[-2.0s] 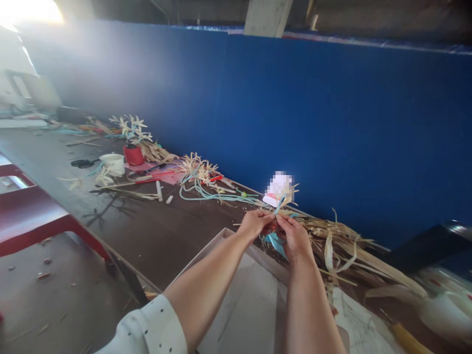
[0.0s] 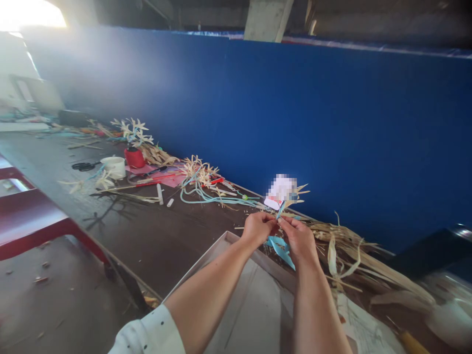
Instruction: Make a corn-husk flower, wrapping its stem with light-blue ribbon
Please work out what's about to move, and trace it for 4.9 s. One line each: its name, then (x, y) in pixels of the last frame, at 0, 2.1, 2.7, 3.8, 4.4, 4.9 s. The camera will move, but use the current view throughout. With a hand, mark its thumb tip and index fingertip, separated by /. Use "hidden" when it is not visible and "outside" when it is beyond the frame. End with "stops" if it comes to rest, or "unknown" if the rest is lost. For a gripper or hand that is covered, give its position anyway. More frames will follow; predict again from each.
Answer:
corn-husk flower with blue-wrapped stem: (285, 204) (285, 206) (296, 206) (296, 204) (293, 205) (292, 206)
light-blue ribbon: (279, 246) (271, 231) (276, 243) stops
left hand: (276, 220)/(277, 223) (233, 191)/(232, 192) (288, 212)/(284, 214) (284, 214)/(280, 213) stops
right hand: (279, 219)/(278, 217) (275, 218)/(277, 219) (287, 218)/(287, 223) (286, 217)/(285, 221) (285, 220)/(282, 220) (285, 219)/(281, 219)

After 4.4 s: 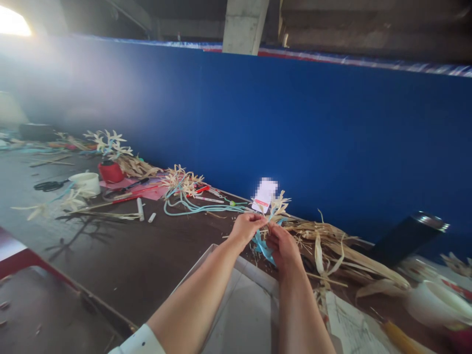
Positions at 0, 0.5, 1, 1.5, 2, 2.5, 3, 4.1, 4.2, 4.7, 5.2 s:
left hand: (269, 220)/(267, 222) (268, 220)/(266, 219) (269, 219)/(266, 218) (268, 217)/(264, 217) (265, 218)/(262, 219) (265, 217)/(262, 218) (262, 215)/(260, 214) (266, 219)/(265, 218) (266, 219)/(265, 219) (266, 216)/(263, 226) (265, 216)/(263, 224)

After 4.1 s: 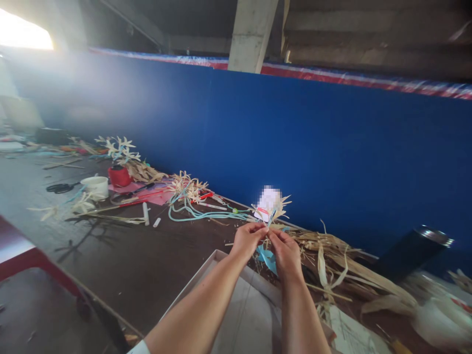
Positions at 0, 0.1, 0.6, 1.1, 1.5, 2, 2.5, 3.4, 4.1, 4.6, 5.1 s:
corn-husk flower with blue-wrapped stem: (275, 211) (276, 211) (277, 209) (279, 210) (278, 209) (277, 209) (276, 209) (272, 209) (266, 206) stops
light-blue ribbon: (267, 259) (268, 259) (268, 259) (267, 258) (265, 258) (264, 256) (262, 255) (258, 250) stops
left hand: (270, 228)/(268, 227) (269, 228)/(268, 228) (270, 225)/(267, 235) (269, 225)/(266, 233) (270, 224)/(266, 233) (271, 226)/(269, 231) (269, 226)/(268, 232) (264, 221)/(263, 222) (260, 220)/(260, 219) stops
right hand: (268, 230)/(266, 230) (269, 231)/(267, 229) (271, 231)/(269, 227) (270, 231)/(269, 226) (271, 228)/(269, 225) (271, 227)/(270, 225) (272, 225)/(269, 225) (268, 225)/(266, 227) (261, 225)/(260, 222) (259, 226)/(258, 223) unknown

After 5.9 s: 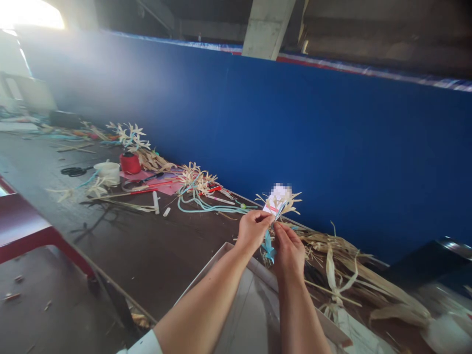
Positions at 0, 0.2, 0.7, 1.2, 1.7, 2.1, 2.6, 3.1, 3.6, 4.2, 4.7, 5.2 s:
light-blue ribbon: (268, 246) (270, 248) (271, 251) (272, 253) (272, 252) (270, 251) (271, 253) (271, 251) (272, 251) (273, 253) stops
left hand: (274, 217)/(275, 217) (274, 214)/(276, 216) (280, 221)/(283, 225) (279, 223)/(284, 224) (283, 221)/(283, 220) (282, 221)/(281, 218) (281, 221)/(280, 219) (278, 221)/(279, 219) (278, 221)/(277, 221) (282, 223)/(279, 224) (274, 221)/(274, 222) (276, 223)/(275, 224)

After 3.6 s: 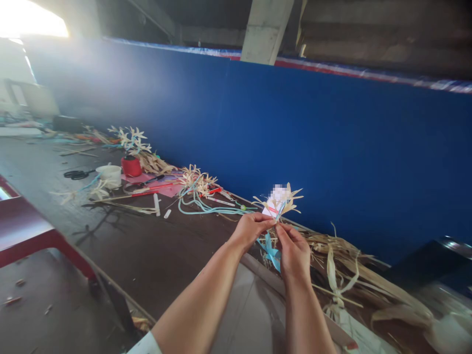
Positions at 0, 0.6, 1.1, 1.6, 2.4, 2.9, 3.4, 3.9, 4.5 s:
left hand: (277, 221)/(276, 222) (281, 224)/(279, 225) (273, 222)/(274, 222) (275, 224)/(275, 224) (273, 222)/(274, 224) (272, 223)/(273, 227) (271, 223)/(274, 225) (269, 221)/(272, 225) (267, 220)/(271, 223)

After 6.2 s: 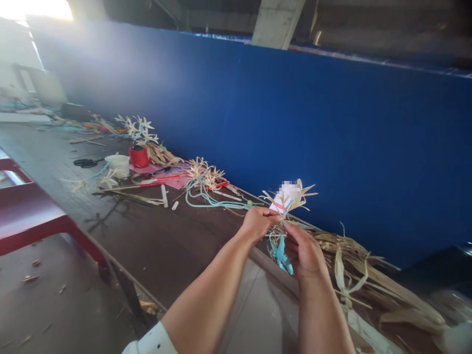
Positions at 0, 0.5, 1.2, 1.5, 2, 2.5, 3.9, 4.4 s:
corn-husk flower with blue-wrapped stem: (288, 204) (291, 205) (293, 205) (292, 204) (288, 201) (290, 202) (271, 199) (261, 189)
light-blue ribbon: (281, 254) (279, 257) (278, 254) (278, 253) (280, 252) (279, 251) (270, 225) (245, 257)
left hand: (284, 218)/(283, 218) (285, 219)/(283, 218) (287, 219)/(284, 218) (287, 220)/(284, 218) (280, 216)/(280, 218) (279, 216)/(283, 219) (269, 214)/(271, 219) (262, 204)/(263, 212)
right hand: (287, 224)/(289, 230) (285, 227)/(289, 234) (285, 227)/(290, 235) (284, 227)/(288, 233) (284, 222)/(283, 222) (283, 222)/(283, 224) (259, 233)/(261, 228) (245, 295)/(243, 295)

